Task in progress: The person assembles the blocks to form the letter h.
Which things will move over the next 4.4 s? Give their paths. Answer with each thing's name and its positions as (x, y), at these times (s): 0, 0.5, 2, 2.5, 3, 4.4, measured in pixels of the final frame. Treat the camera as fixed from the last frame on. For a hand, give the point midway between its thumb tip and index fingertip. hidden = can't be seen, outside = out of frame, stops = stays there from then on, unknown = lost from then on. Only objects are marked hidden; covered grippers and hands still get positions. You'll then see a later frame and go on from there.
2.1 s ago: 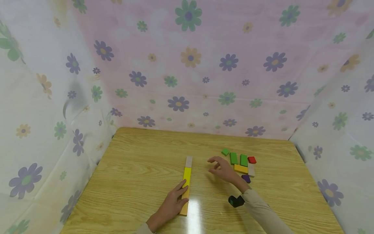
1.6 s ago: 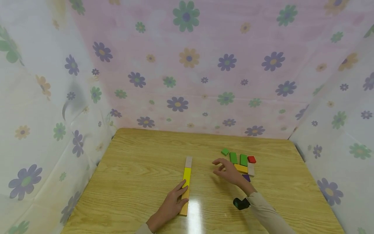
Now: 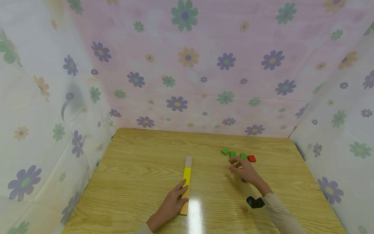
plain wooden rectangular block: hidden hidden hidden hidden (251, 167) (244, 163)
right hand: (232, 165) (238, 164) (246, 162) (249, 163) (254, 169) (246, 163)

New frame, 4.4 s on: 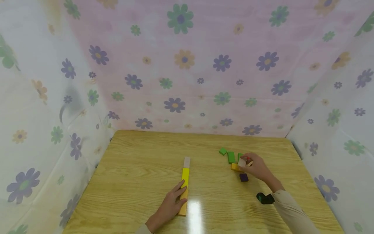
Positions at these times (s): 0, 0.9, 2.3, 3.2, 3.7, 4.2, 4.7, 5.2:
plain wooden rectangular block: (242, 162) (220, 156) (199, 149) (191, 148) (188, 151) stops
right hand: (243, 163) (221, 156) (201, 150) (192, 149) (190, 152) (190, 153) (190, 153) (199, 149)

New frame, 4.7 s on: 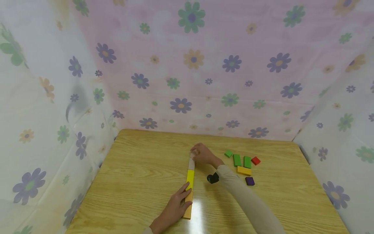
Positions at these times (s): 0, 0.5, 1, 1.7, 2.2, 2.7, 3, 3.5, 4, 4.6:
right hand: (195, 155) (204, 151) (216, 152) (231, 157) (238, 161) (238, 160) (237, 161) (239, 160) (239, 161) (234, 166)

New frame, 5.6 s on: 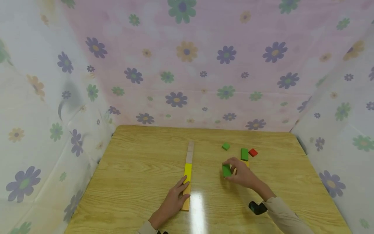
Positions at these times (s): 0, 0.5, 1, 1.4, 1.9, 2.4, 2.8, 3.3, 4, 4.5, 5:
green rectangular block: (226, 170) (224, 180) (221, 189) (221, 194) (221, 200) (221, 203) stops
right hand: (227, 172) (224, 182) (221, 191) (221, 196) (220, 202) (219, 206) (220, 206) (220, 206) (220, 202) (220, 200) (220, 195)

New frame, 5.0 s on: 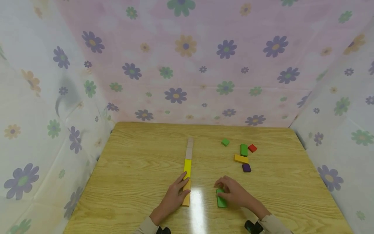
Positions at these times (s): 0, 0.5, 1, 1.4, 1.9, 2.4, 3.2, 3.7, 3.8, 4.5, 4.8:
green rectangular block: (244, 150) (244, 150) (244, 150) (244, 150) (244, 150) (244, 150) (244, 150) (244, 150) (244, 149) (241, 151) (238, 155)
right hand: (219, 190) (222, 179) (223, 168) (220, 159) (221, 151) (228, 149) (245, 150) (245, 149) (245, 149) (242, 152) (238, 155)

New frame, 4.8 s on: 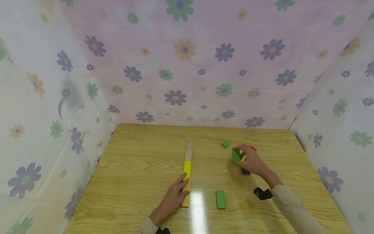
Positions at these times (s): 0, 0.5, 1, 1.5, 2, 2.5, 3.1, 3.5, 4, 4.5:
green rectangular block: (236, 155) (230, 162) (226, 170) (222, 175) (222, 179) (221, 180) (220, 182) stops
right hand: (237, 156) (231, 162) (226, 169) (223, 175) (223, 179) (221, 180) (220, 182) (219, 187) stops

